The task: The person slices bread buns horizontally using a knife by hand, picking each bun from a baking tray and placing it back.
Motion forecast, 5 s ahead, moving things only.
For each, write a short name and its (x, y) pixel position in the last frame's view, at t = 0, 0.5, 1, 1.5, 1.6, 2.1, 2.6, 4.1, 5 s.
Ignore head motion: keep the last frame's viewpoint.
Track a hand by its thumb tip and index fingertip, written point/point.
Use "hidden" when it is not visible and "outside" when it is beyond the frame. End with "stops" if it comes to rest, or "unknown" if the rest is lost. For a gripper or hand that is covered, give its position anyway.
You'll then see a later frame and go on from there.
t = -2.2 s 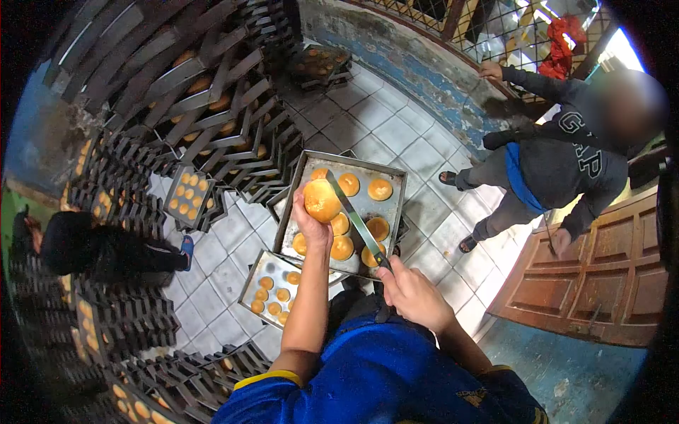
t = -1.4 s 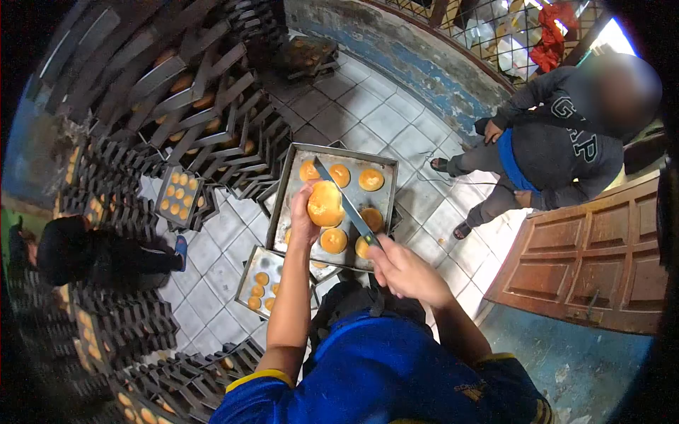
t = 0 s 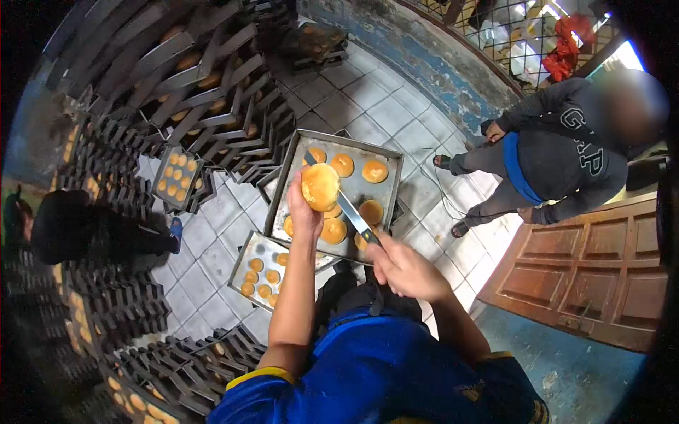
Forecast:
long knife with black handle: (348, 209) (346, 213) (339, 207) (332, 200) (331, 205) (392, 221) (407, 178) (353, 196) (354, 210)
round golden bun: (320, 187) (329, 194) (338, 196) (331, 185) (322, 182) (304, 188) (299, 193) stops
round golden bun: (342, 164) (342, 164) (342, 164) (342, 164) (342, 164) (342, 164) (341, 163) (322, 180) (318, 184)
left hand: (295, 173)/(311, 168) (311, 173)/(332, 172) (317, 174)/(336, 171) (308, 170)/(323, 164) (300, 168)/(313, 163) (292, 176)/(293, 181) (343, 170)/(332, 171) (297, 173)/(311, 162) (302, 168)/(317, 161)
right hand: (371, 246)/(381, 259) (371, 250)/(376, 262) (350, 232)/(358, 243) (348, 224)/(357, 231) (352, 235)/(361, 242) (414, 244)/(417, 251) (430, 200)/(432, 210) (380, 243)/(387, 247) (377, 250)/(378, 260)

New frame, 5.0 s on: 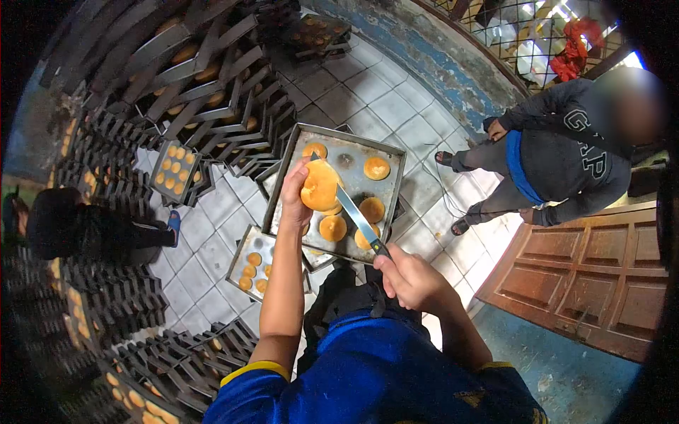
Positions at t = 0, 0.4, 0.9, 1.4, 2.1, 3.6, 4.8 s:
long knife with black handle: (356, 215) (351, 191) (340, 192) (336, 207) (327, 208) (425, 203) (379, 184)
round golden bun: (319, 185) (332, 179) (335, 188) (330, 194) (329, 194) (345, 172) hidden
round golden bun: (377, 169) (377, 169) (377, 169) (377, 169) (377, 169) (377, 169) (343, 166)
left hand: (303, 168)/(318, 160) (292, 168)/(319, 152) (306, 172)/(325, 165) (295, 170)/(329, 167) (295, 181)/(322, 170) (373, 165)/(366, 161) (320, 158)/(336, 151)
right hand: (380, 259)/(381, 267) (369, 230)/(369, 243) (358, 233)/(362, 243) (358, 244)/(362, 255) (345, 239)/(349, 247) (447, 226)/(446, 238) (403, 231)/(403, 237)

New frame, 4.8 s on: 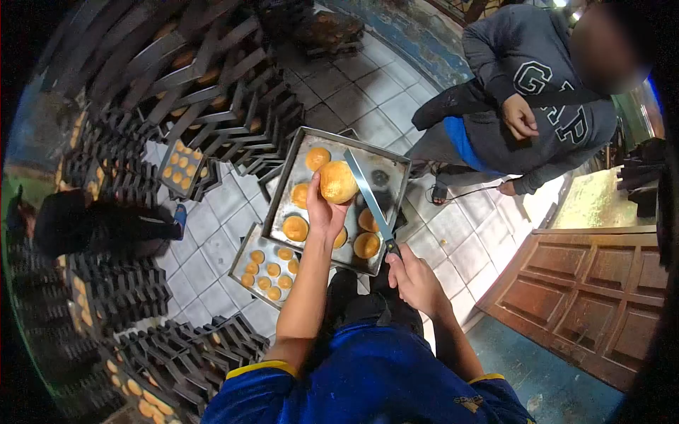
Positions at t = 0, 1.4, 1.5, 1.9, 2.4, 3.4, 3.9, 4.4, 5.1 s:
long knife with black handle: (372, 205) (342, 225) (347, 237) (343, 241) (341, 213) (322, 223) (319, 228) (330, 215) (434, 215)
round golden bun: (337, 182) (321, 209) (314, 207) (311, 214) (335, 212) (331, 216) (316, 198) (321, 186) (386, 184)
left hand: (314, 173)/(332, 165) (305, 192)/(319, 178) (300, 189)/(315, 177) (305, 201)/(322, 190) (289, 199)/(325, 190) (287, 186)/(335, 191) (272, 185)/(305, 176) (284, 181)/(305, 169) (381, 167)/(379, 173)
right hand: (394, 256)/(394, 261) (364, 270)/(367, 276) (369, 283)/(374, 287) (369, 283)/(372, 291) (357, 256)/(356, 266) (342, 259)/(343, 269) (339, 258)/(342, 270) (353, 246)/(356, 258) (456, 244)/(453, 253)

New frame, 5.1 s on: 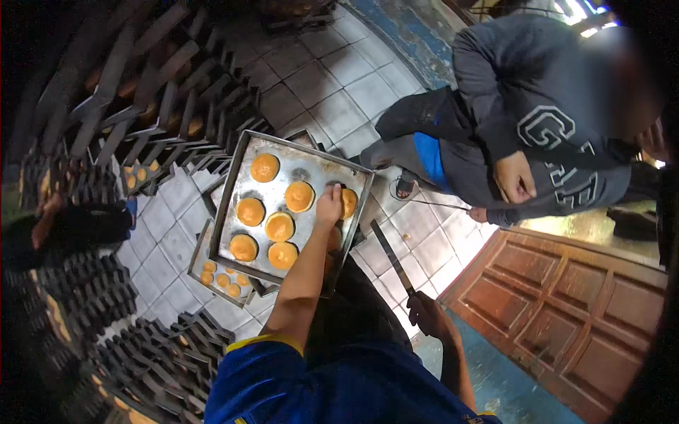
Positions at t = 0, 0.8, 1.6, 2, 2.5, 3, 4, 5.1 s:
long knife with black handle: (395, 263) (366, 261) (266, 308) (260, 322) (264, 321) (268, 315) (272, 344) (263, 331)
round golden bun: (264, 167) (273, 172) (238, 225) (240, 231) (268, 240) (278, 242) (270, 226) (280, 216)
left hand: (338, 186)/(336, 189) (273, 177)/(259, 170) (197, 245)/(212, 235) (195, 256)/(208, 247) (219, 265)/(238, 254) (237, 270)/(261, 260) (208, 271)/(228, 260) (211, 272)/(244, 255)
right hand: (416, 300)/(412, 308) (391, 303)/(387, 308) (297, 361)/(305, 347) (293, 372)/(303, 361) (289, 366)/(300, 362) (295, 357)/(299, 355) (298, 382)/(308, 379) (291, 367)/(294, 361)

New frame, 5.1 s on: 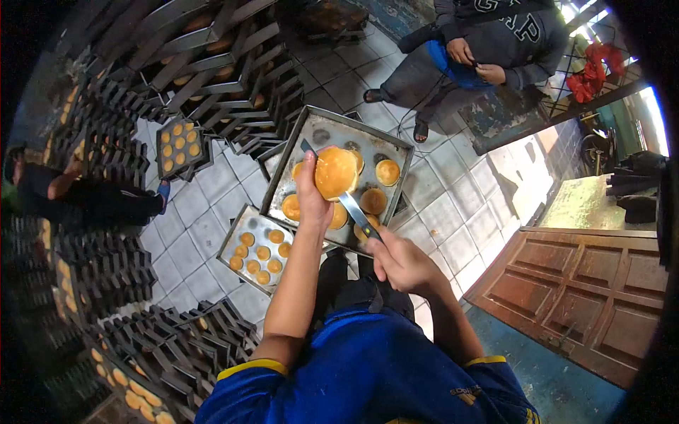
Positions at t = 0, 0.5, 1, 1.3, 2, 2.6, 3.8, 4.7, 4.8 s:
long knife with black handle: (348, 202) (342, 201) (369, 201) (428, 199) (389, 152) (366, 165) (321, 220) (378, 170) (391, 163)
square metal baking tray: (338, 178) (338, 178) (338, 178) (338, 178) (336, 183) (306, 212) (265, 253) (256, 251) (256, 251)
round golden bun: (335, 173) (331, 166) (319, 153) (323, 137) (242, 227) stops
left hand: (304, 155)/(332, 149) (308, 151)/(330, 149) (298, 144)/(310, 142) (311, 125)/(312, 135) (320, 227)/(310, 234) (281, 269)/(277, 265) (257, 286)/(261, 283) (325, 230)/(304, 227) (325, 228)/(307, 222)
right hand: (372, 240)/(369, 247) (363, 236)/(371, 247) (403, 232)/(406, 239) (450, 224)/(451, 232) (423, 172)/(426, 178) (387, 177)/(392, 192) (325, 237)/(333, 235) (400, 197)/(400, 208) (410, 189)/(411, 201)

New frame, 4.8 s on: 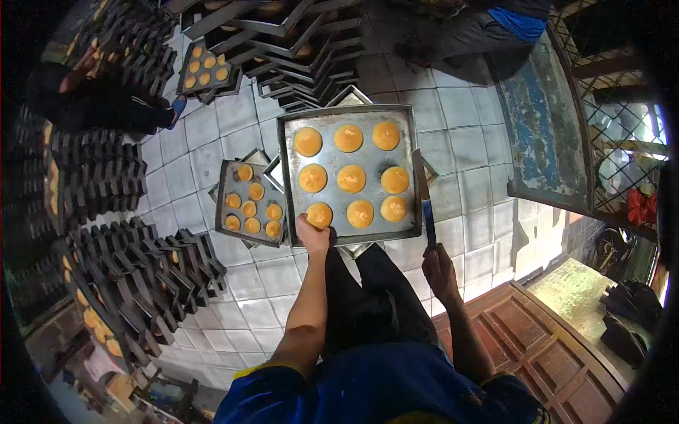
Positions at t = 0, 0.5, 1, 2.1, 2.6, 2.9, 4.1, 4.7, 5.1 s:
long knife with black handle: (426, 206) (406, 204) (323, 263) (309, 292) (311, 296) (314, 313) (308, 284) (295, 304) (294, 301)
round golden bun: (318, 215) (325, 190) (286, 162) (286, 165) (295, 176) (303, 196) (304, 201) (298, 209) (295, 222)
left hand: (325, 228)/(307, 214) (324, 218)/(305, 179) (236, 167)/(259, 139) (240, 156)/(268, 140) (250, 159)/(282, 150) (264, 172)/(297, 167) (262, 187)/(296, 176) (250, 178)/(300, 191) (241, 179)/(309, 211)
right hand: (433, 249)/(427, 258) (423, 265)/(419, 266) (339, 343)/(348, 329) (319, 367)/(330, 356) (316, 369)/(331, 358) (321, 380)/(329, 371) (310, 343)/(316, 336) (305, 361)/(310, 360) (309, 356)/(307, 355)

